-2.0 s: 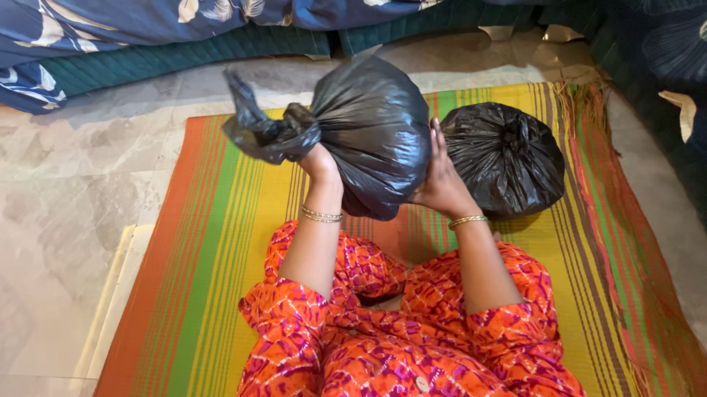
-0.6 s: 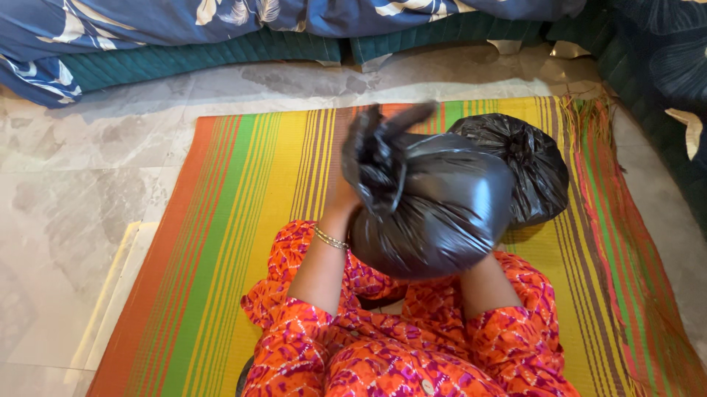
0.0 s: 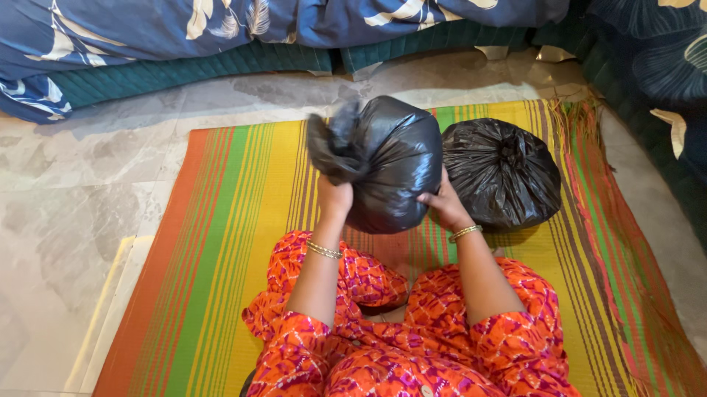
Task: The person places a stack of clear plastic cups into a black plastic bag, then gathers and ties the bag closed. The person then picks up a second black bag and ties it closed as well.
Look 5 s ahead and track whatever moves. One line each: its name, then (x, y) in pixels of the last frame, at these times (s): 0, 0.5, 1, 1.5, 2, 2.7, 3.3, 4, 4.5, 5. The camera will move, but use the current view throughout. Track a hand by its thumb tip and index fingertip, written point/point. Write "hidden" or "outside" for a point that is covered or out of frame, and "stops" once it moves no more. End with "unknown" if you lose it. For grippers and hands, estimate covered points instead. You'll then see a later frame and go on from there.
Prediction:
smaller filled black plastic bag: (387, 163) (418, 243) (376, 184) (380, 181) (403, 188) (384, 172) (414, 208) (420, 210) (388, 179) (419, 188)
left hand: (346, 169)/(342, 165) (381, 201)/(379, 193) (326, 172)/(325, 161) (321, 182)/(319, 167) (367, 182)/(360, 177) (337, 183)/(339, 181) (364, 186)/(360, 180) (404, 205)/(399, 172) (344, 185)/(345, 170) (373, 194)/(378, 173)
right hand: (418, 196)/(427, 155) (431, 192)/(419, 184) (411, 201)/(416, 173) (419, 194)/(416, 178) (424, 210)/(417, 204) (425, 192)/(426, 160) (437, 177)/(428, 175) (439, 177)/(427, 176) (451, 174)/(440, 152) (441, 187)/(425, 184)

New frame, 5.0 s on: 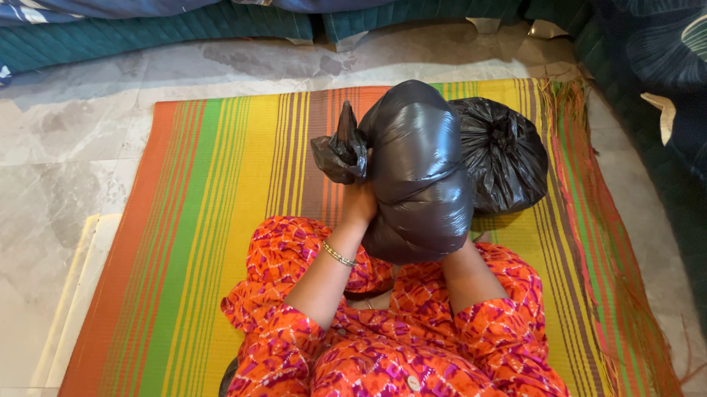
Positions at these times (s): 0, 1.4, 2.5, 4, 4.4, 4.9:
smaller filled black plastic bag: (413, 171) (393, 173) (372, 169) (390, 217) (392, 210) (377, 156)
left hand: (367, 176)/(372, 154) (343, 163)/(344, 161) (359, 159)/(353, 155) (366, 167)/(369, 161) (371, 166)/(372, 150) (364, 154)/(377, 151)
right hand: (435, 169)/(419, 166) (433, 156)/(416, 159) (406, 146)/(406, 141) (402, 171)/(394, 170) (412, 161)/(408, 155) (403, 155)/(407, 154)

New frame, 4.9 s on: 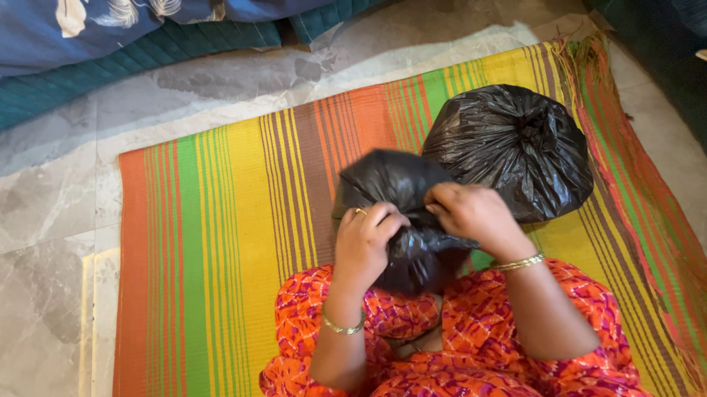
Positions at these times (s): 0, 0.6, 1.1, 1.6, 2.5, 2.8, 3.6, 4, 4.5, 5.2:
smaller filled black plastic bag: (400, 218) (394, 215) (396, 211) (364, 178) (376, 197) (377, 196) (389, 212) (398, 234) (373, 194) (387, 209)
left hand: (387, 226)/(402, 220) (390, 202)/(384, 190) (383, 207)/(381, 199) (346, 200)/(342, 190) (391, 224)/(382, 212) (393, 234)/(385, 221) (392, 237)/(385, 228) (370, 230)/(381, 223) (361, 208)/(380, 203) (392, 216)/(405, 219)
right hand: (429, 206)/(434, 202) (409, 195)/(413, 194) (406, 201)/(407, 197) (379, 231)/(374, 208) (399, 223)/(398, 208) (405, 225)/(405, 212) (405, 242)/(403, 232) (395, 236)/(400, 226) (406, 221)/(407, 212) (411, 216)/(414, 201)

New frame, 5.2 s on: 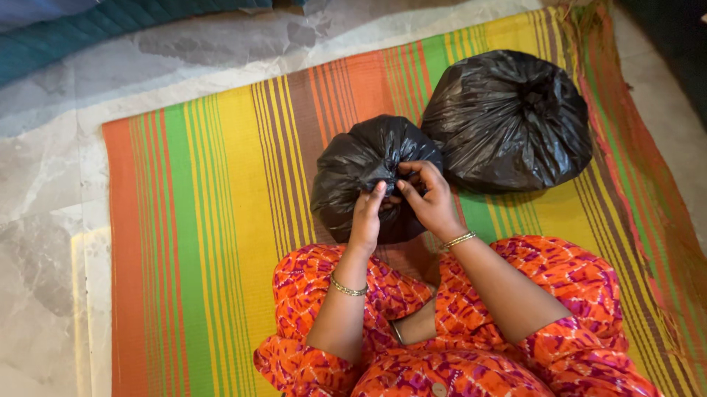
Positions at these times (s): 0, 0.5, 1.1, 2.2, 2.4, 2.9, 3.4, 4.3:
smaller filled black plastic bag: (376, 176) (375, 175) (385, 184) (385, 186) (385, 184) (398, 194) (399, 195) (403, 202)
left hand: (380, 184)/(394, 187) (374, 183)/(387, 182) (386, 180)/(384, 205) (380, 187)/(375, 190) (374, 189)/(370, 190) (392, 203)/(383, 188) (419, 213)/(399, 184) (403, 200)/(381, 174)
right hand: (400, 184)/(403, 169) (397, 188)/(401, 178) (407, 188)/(412, 185) (405, 182)/(413, 179) (407, 188)/(409, 184) (406, 184)/(412, 181) (405, 190)/(408, 186) (431, 160)/(433, 158)

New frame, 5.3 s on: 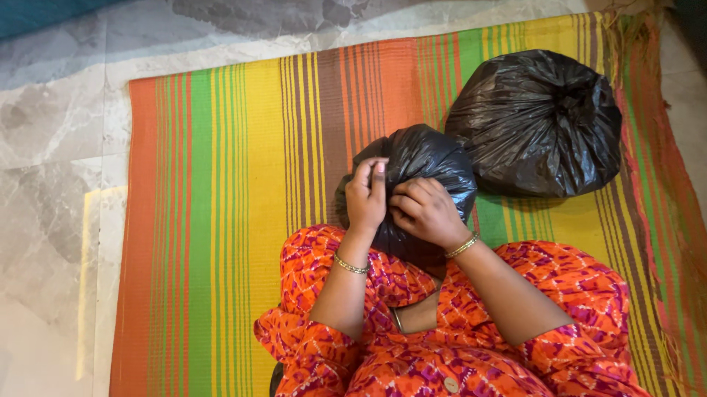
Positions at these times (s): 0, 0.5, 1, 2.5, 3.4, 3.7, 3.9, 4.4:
smaller filled black plastic bag: (409, 190) (414, 189) (416, 190) (407, 183) (405, 190) (406, 190) (407, 189) (424, 182)
left hand: (380, 163)/(383, 159) (373, 161)/(364, 152) (405, 183)/(401, 173) (394, 181)/(389, 177) (392, 177)/(386, 173) (392, 176)/(385, 172) (393, 174)/(384, 170) (428, 197)/(403, 152)
right hand: (396, 210)/(396, 203) (410, 203)/(415, 197) (424, 189)/(429, 189) (407, 190)/(410, 183) (406, 195)/(411, 187) (421, 185)/(424, 183) (424, 176)/(430, 174) (418, 202)/(412, 196)

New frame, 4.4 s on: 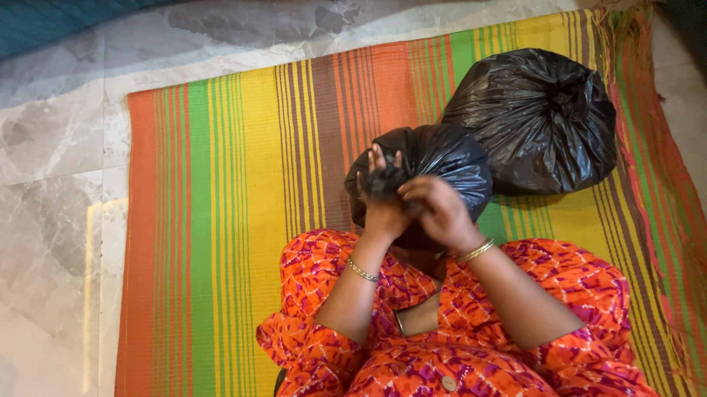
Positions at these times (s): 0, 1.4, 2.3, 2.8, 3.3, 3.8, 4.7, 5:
smaller filled black plastic bag: (420, 182) (396, 171) (417, 187) (413, 186) (412, 190) stops
left hand: (425, 197)/(398, 153) (404, 196)/(398, 178) (419, 204)/(414, 171) (406, 192)/(407, 180) stops
right hand: (414, 202)/(408, 195) (407, 197)/(405, 167) (404, 222)/(398, 195) (413, 187)/(427, 133) (420, 196)/(413, 151) (413, 197)/(414, 161) (421, 181)/(416, 157) (416, 193)/(415, 160)

